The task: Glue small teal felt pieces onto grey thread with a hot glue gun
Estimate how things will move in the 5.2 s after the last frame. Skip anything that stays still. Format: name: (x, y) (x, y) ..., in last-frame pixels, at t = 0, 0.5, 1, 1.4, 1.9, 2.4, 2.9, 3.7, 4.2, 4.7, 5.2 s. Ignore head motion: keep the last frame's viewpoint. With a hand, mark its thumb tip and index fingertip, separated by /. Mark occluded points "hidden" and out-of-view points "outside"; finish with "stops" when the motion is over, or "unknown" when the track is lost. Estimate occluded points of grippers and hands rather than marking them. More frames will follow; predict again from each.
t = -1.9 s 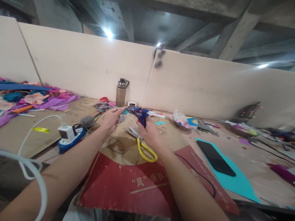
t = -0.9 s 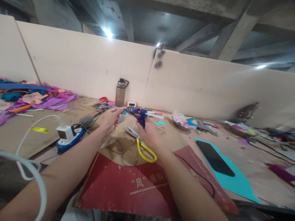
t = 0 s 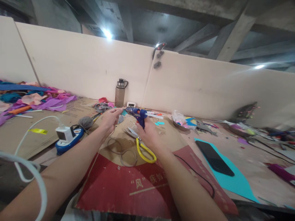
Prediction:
blue hot glue gun: (140, 114) (140, 114) (141, 114) (140, 114) (140, 114) (140, 114) (151, 118) (156, 131) stops
small teal felt piece with grey thread: (124, 113) (124, 114) (124, 113) (124, 114) (124, 114) (124, 114) (124, 113) (131, 115) (132, 116) (133, 119) (134, 119)
left hand: (124, 109)/(122, 112) (124, 109)/(122, 112) (124, 109)/(121, 112) (124, 109)/(122, 112) (124, 109)/(122, 112) (124, 110)/(121, 113) (124, 110)/(123, 112) (129, 114)/(130, 114) (133, 114)/(131, 115) (134, 116)/(132, 116) (135, 116)/(133, 119)
right hand: (138, 122)/(137, 117) (138, 122)/(137, 116) (138, 122)/(137, 116) (138, 122)/(137, 116) (138, 123)/(137, 116) (138, 123)/(137, 116) (149, 124)/(149, 123) (133, 117)/(135, 116) (133, 116)/(133, 118) (135, 116)/(138, 119) (135, 117)/(136, 119)

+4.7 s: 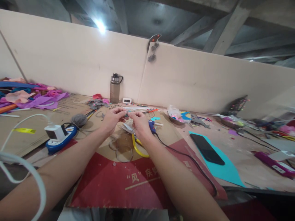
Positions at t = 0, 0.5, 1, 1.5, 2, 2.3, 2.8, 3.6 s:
blue hot glue gun: (151, 125) (151, 125) (151, 125) (151, 125) (151, 125) (143, 122) (149, 112) (135, 110)
small teal felt piece with grey thread: (127, 115) (128, 115) (127, 115) (128, 115) (108, 105) (109, 102) (116, 107) (119, 111)
left hand: (128, 112)/(126, 112) (129, 112)/(128, 115) (128, 112)/(126, 116) (130, 114)/(128, 114) (107, 102)/(106, 102) (108, 102)/(107, 101) (116, 105)/(114, 107) (118, 107)/(118, 110)
right hand: (129, 112)/(133, 115) (130, 113)/(131, 115) (129, 114)/(130, 115) (130, 113)/(130, 115) (127, 119)/(126, 122) (145, 115)/(145, 119) (147, 119)/(147, 117) (135, 119)/(133, 114)

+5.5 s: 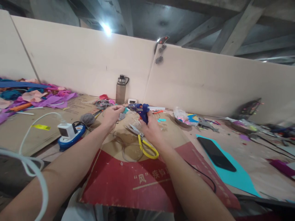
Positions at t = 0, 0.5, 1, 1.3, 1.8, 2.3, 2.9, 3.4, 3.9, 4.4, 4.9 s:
blue hot glue gun: (142, 110) (142, 110) (150, 116) (154, 119) (161, 127) stops
small teal felt piece with grey thread: (126, 110) (126, 111) (126, 111) (129, 111) (133, 113) (134, 114) (135, 116) (136, 117) (135, 118) (136, 119) (136, 120)
left hand: (125, 107)/(124, 110) (125, 107)/(124, 110) (127, 108)/(126, 110) (128, 109)/(128, 110) (132, 112)/(133, 112) (135, 113)/(132, 114) (137, 115)/(134, 115) (136, 116)/(136, 116) (137, 116)/(135, 117) (138, 117)/(136, 118) (135, 113)/(136, 117)

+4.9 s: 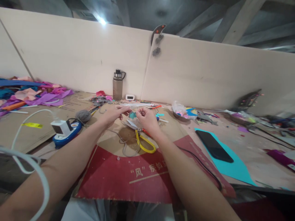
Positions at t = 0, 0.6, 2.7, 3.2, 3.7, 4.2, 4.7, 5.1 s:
blue hot glue gun: (158, 119) (158, 119) hidden (153, 104) (145, 105) (137, 106) stops
small teal felt piece with grey thread: (132, 115) (133, 117) (115, 101) (119, 106) (120, 108) (121, 107) stops
left hand: (130, 108)/(132, 112) (134, 116)/(134, 117) (113, 100)/(112, 100) (117, 103)/(116, 104) (119, 105)/(118, 106) (120, 105)/(120, 105) (122, 105)/(121, 107) (123, 105)/(121, 108)

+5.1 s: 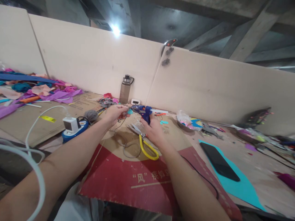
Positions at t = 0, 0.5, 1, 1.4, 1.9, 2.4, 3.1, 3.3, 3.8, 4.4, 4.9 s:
blue hot glue gun: (145, 112) (145, 111) (145, 111) (145, 111) (145, 112) (145, 112) (151, 110) (155, 114) (161, 129) stops
small teal felt piece with grey thread: (130, 111) (130, 111) (130, 111) (130, 110) (129, 110) (129, 110) (128, 109) (129, 109) (129, 109) (139, 115) (139, 116)
left hand: (131, 108)/(128, 111) (130, 108)/(128, 110) (130, 108)/(128, 110) (130, 108)/(128, 110) (130, 108)/(128, 110) (129, 108)/(128, 109) (128, 106)/(127, 108) (128, 108)/(127, 108) (132, 111)/(134, 111) (139, 114)/(139, 114) (141, 114)/(140, 115)
right hand: (142, 118)/(142, 113) (142, 118)/(142, 113) (142, 119)/(142, 112) (142, 119)/(142, 113) (142, 119)/(142, 113) (142, 119)/(142, 113) (147, 115)/(147, 113) (151, 117)/(151, 118) (149, 115)/(151, 116) (141, 115)/(141, 116) (142, 114)/(141, 118)

